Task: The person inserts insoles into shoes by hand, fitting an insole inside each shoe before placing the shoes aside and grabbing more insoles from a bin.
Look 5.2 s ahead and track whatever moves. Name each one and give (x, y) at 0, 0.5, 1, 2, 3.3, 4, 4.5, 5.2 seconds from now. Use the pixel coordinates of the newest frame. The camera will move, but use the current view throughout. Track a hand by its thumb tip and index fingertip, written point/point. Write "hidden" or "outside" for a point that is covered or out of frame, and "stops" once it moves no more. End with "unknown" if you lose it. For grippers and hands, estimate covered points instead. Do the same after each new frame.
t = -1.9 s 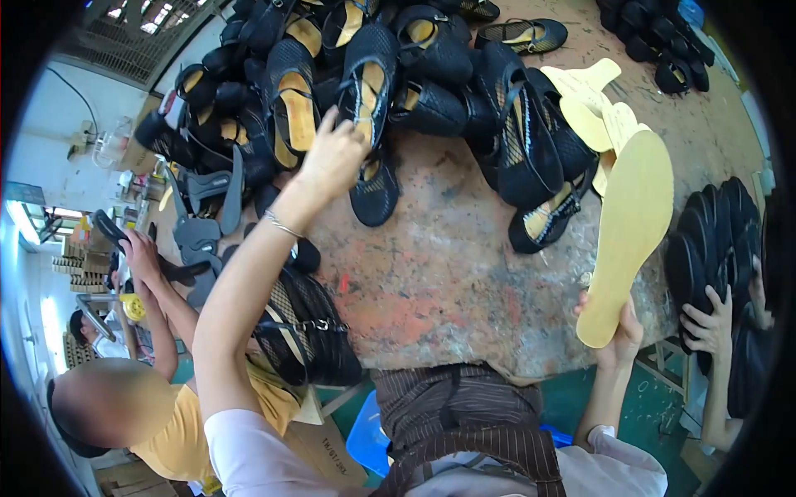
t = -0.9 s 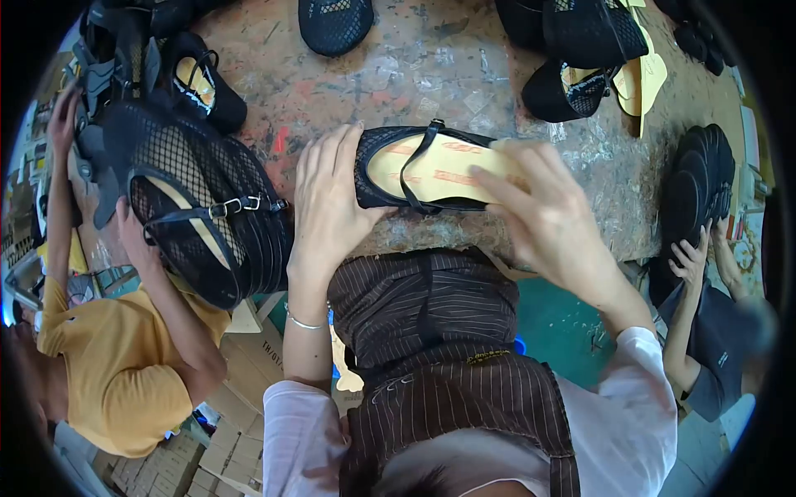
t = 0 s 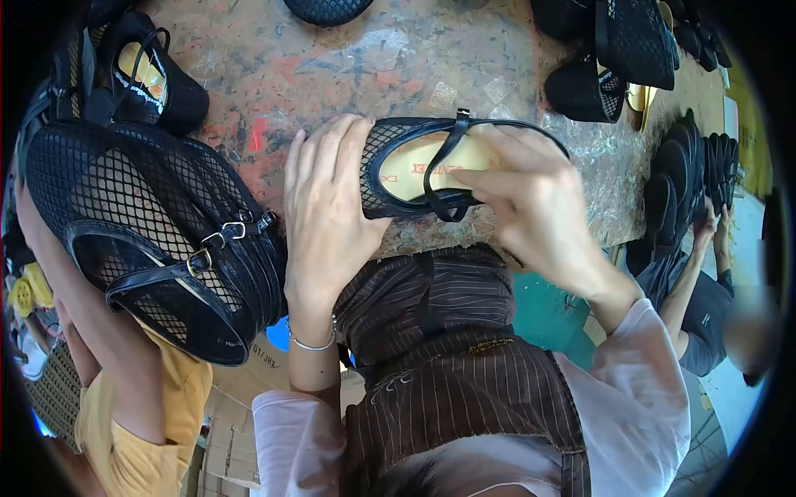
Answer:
black mesh shoe: (429, 166) (426, 163) (435, 165) (432, 173) (435, 199) (264, 304) hidden (120, 276)
yellow insole: (445, 168) (439, 153) (457, 156) (451, 163) (410, 167) hidden hidden (117, 294)
black mesh shoe: (628, 37) (628, 37) (628, 37) (628, 37) (628, 37) (628, 37) (628, 37) outside
yellow insole: hidden hidden hidden hidden hidden (654, 96) (673, 144) (697, 204)
left hand: (387, 199)/(366, 119) (423, 214)/(437, 158) (424, 211)/(445, 164) (479, 229)/(482, 172) (537, 202)/(493, 192) (273, 461)/(245, 394) outside/(126, 486) (638, 115)/(693, 95)
right hand: (493, 196)/(469, 170) (481, 194)/(459, 165) (518, 165)/(531, 123) (522, 155)/(521, 127) (531, 249)/(543, 193) (656, 92)/(643, 83) (675, 169)/(660, 148) (694, 249)/(677, 207)

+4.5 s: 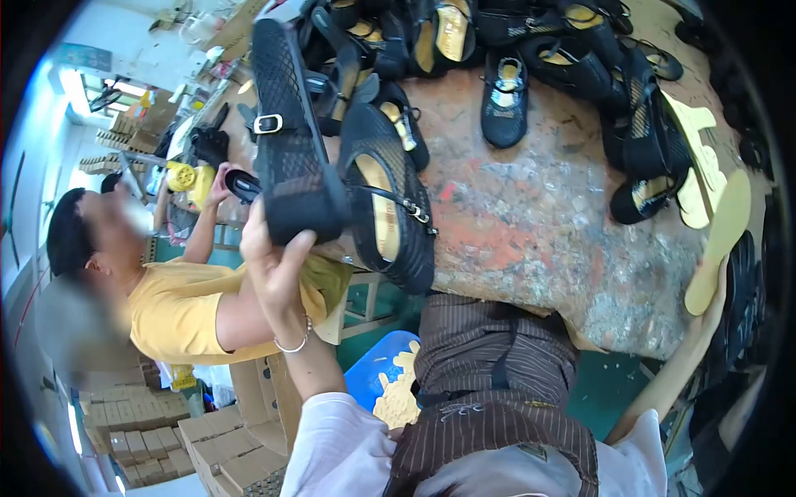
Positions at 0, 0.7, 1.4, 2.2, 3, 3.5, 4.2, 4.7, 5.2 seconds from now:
black mesh shoe: (296, 137) (374, 177) stops
black mesh shoe: (637, 118) (655, 104) (527, 219) (520, 215) (529, 227) (528, 228) (527, 228) (526, 236) (523, 237)
yellow insole: (719, 239) (720, 259) (612, 271) (531, 226) (549, 233) (549, 234) (551, 233) (552, 239) (547, 239)
left hand: (310, 239)/(298, 207) (640, 183)/(669, 153) (551, 291)/(559, 252) (491, 232)/(475, 158) (521, 256)/(527, 230) (515, 249)/(542, 214) (534, 241)/(549, 216) (525, 257)/(554, 221) (515, 250)/(548, 231)
right hand: (721, 260)/(712, 248) (721, 299)/(706, 269) (629, 312)/(631, 276) (542, 246)/(534, 225) (579, 251)/(591, 223) (578, 252)/(586, 229) (579, 230)/(582, 222) (580, 246)/(583, 230) (580, 247)/(579, 232)

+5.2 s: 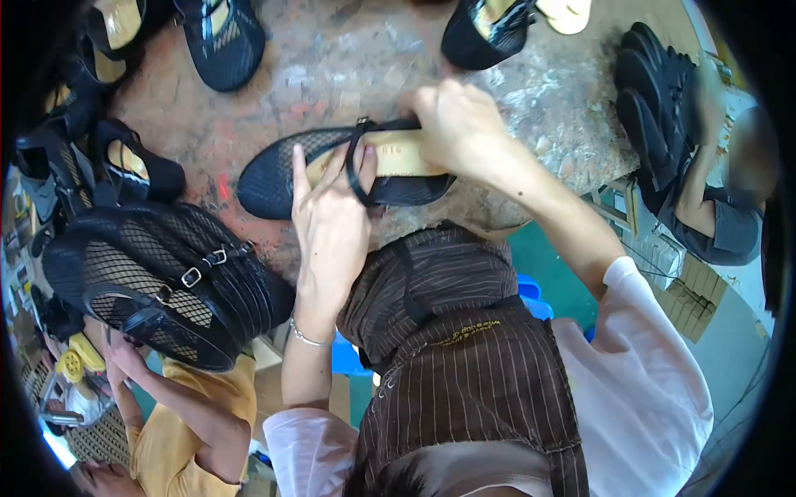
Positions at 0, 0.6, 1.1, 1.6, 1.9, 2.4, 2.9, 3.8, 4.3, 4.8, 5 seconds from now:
black mesh shoe: (348, 168) (293, 160) (215, 252) (133, 325) (119, 316) (131, 313) stops
yellow insole: (379, 155) (308, 160) (209, 248) (140, 336) (107, 349) hidden hidden hidden hidden hidden hidden
black mesh shoe: hidden hidden hidden hidden hidden outside (340, 170) (337, 161) (335, 162) (346, 162) (346, 163)
yellow insole: hidden outside outside (663, 31) (649, 49) (629, 65) (498, 190) (351, 155) (373, 151) stops
left hand: (349, 198)/(375, 147) (397, 175)/(364, 179) (213, 414)/(195, 342) (226, 332)/(213, 346) (180, 320)/(121, 361) (473, 54)/(414, 21) (366, 230)/(345, 190) (319, 205)/(270, 142) (357, 204)/(351, 149) (374, 198)/(385, 147) (377, 205)/(385, 146)
right hand: (432, 136)/(419, 115) outside outside (645, 63)/(613, 46) (637, 69)/(599, 58) (629, 113)/(582, 97) (561, 213)/(551, 177) (390, 178)/(361, 157) (397, 180)/(390, 165) (442, 161)/(430, 109) (441, 151)/(419, 110)

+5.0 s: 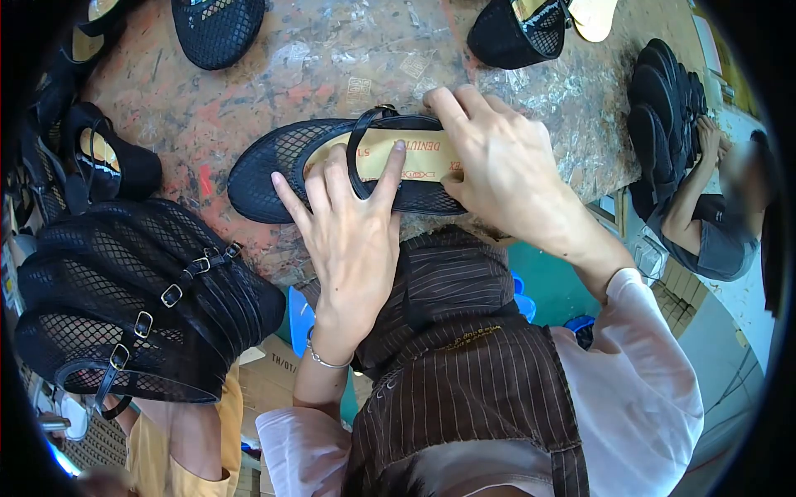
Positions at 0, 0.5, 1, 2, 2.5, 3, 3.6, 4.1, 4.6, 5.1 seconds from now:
black mesh shoe: (356, 168) (357, 165) (357, 165) (212, 168) stops
yellow insole: (392, 157) (391, 157) (400, 155) (230, 186) stops
black mesh shoe: outside outside outside outside (440, 158) (388, 163) (413, 163) (417, 163) (407, 167) (413, 175)
yellow insole: hidden hidden hidden (622, 9) (606, 111) (523, 180) (478, 172) (466, 168) (452, 173) (437, 177)
left hand: (384, 213)/(400, 148) (384, 208)/(396, 151) (432, 219)/(396, 151) outside (555, 205)/(549, 178) (458, 214)/(446, 202) (381, 214)/(360, 111) (374, 207)/(367, 146) (378, 217)/(368, 179) (377, 230)/(383, 161)
right hand: (462, 158)/(446, 110) (469, 146)/(446, 104) (450, 171)/(447, 121) (616, 15)/(632, 19) (628, 189)/(631, 131) (557, 209)/(541, 175) (510, 214)/(497, 174) (505, 198)/(496, 166) (508, 203)/(492, 174) (454, 201)/(434, 180)

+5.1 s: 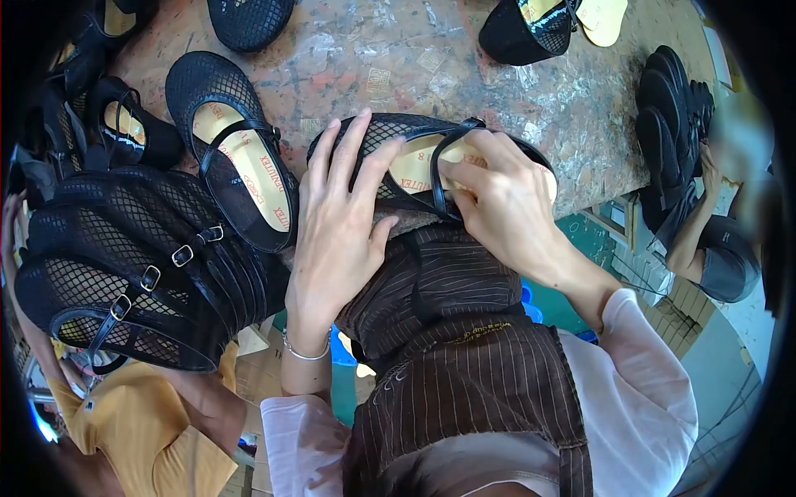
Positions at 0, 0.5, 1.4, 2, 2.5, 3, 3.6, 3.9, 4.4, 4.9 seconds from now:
black mesh shoe: (425, 164) (435, 164) (438, 167) (440, 166) (154, 60) (215, 153) (224, 165) stops
yellow insole: (448, 165) (450, 157) (465, 166) (453, 164) (183, 90) (221, 158) (222, 169) stops
black mesh shoe: (529, 25) (529, 25) (529, 25) (529, 25) (529, 25) (529, 25) (459, 162) (438, 124) (450, 126) (443, 125)
yellow insole: hidden hidden hidden hidden outside (662, 48) (619, 104) (608, 157) (473, 119) (474, 111)
left hand: (389, 217)/(398, 150) (418, 208)/(428, 165) (446, 226)/(482, 171) (541, 207)/(507, 186) (265, 204)/(255, 183) (317, 240)/(246, 189) (533, 238)/(535, 227) (543, 209)/(544, 171) (389, 154)/(385, 77) (444, 170)/(457, 131)
right hand: (465, 193)/(446, 172) (474, 193)/(465, 177) (525, 180)/(525, 145) (629, 44)/(623, 40) outside (660, 68)/(657, 63) (634, 161)/(598, 142) (629, 220)/(640, 181) (490, 151)/(481, 129) (493, 152)/(490, 131)

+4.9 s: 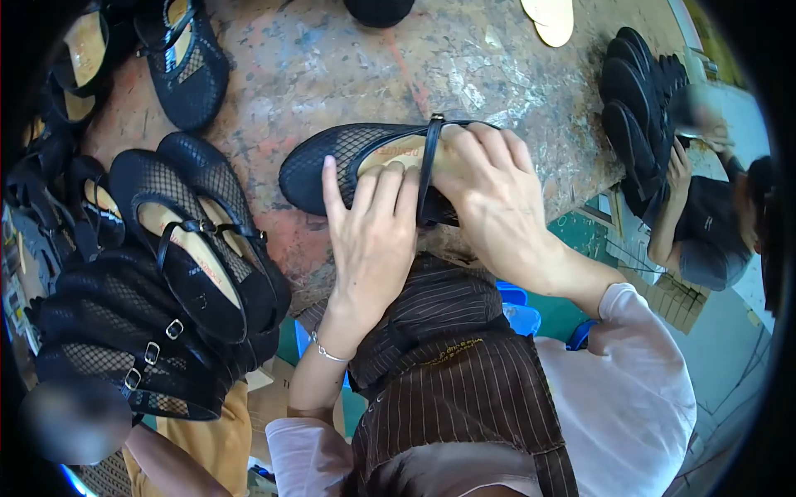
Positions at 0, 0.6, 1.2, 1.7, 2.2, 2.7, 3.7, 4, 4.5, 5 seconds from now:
black mesh shoe: (398, 170) (410, 172) (411, 169) (455, 198) (154, 238) (144, 214) (176, 264) stops
yellow insole: (423, 158) (453, 162) (456, 163) (495, 205) (169, 257) (158, 233) (192, 281) stops
black mesh shoe: outside outside outside outside outside outside (365, 217) (378, 197) (381, 205) hidden
yellow insole: hidden hidden hidden outside (565, 8) (573, 44) (578, 88) (561, 178) (591, 85) (561, 65)
left hand: (405, 217)/(413, 175) (418, 220)/(446, 162) (416, 219)/(435, 165) (562, 206)/(527, 197) (257, 283)/(232, 302) (229, 254)/(220, 289) (494, 227)/(482, 217) (428, 231)/(390, 215) (498, 255)/(478, 233) outside
right hand: (453, 193)/(447, 171) (508, 168)/(503, 122) (494, 158)/(487, 131) outside (585, 29)/(576, 19) (591, 94)/(560, 67) (604, 188)/(580, 152) (608, 245)/(622, 202) (619, 178)/(633, 135) (592, 168)/(593, 125)

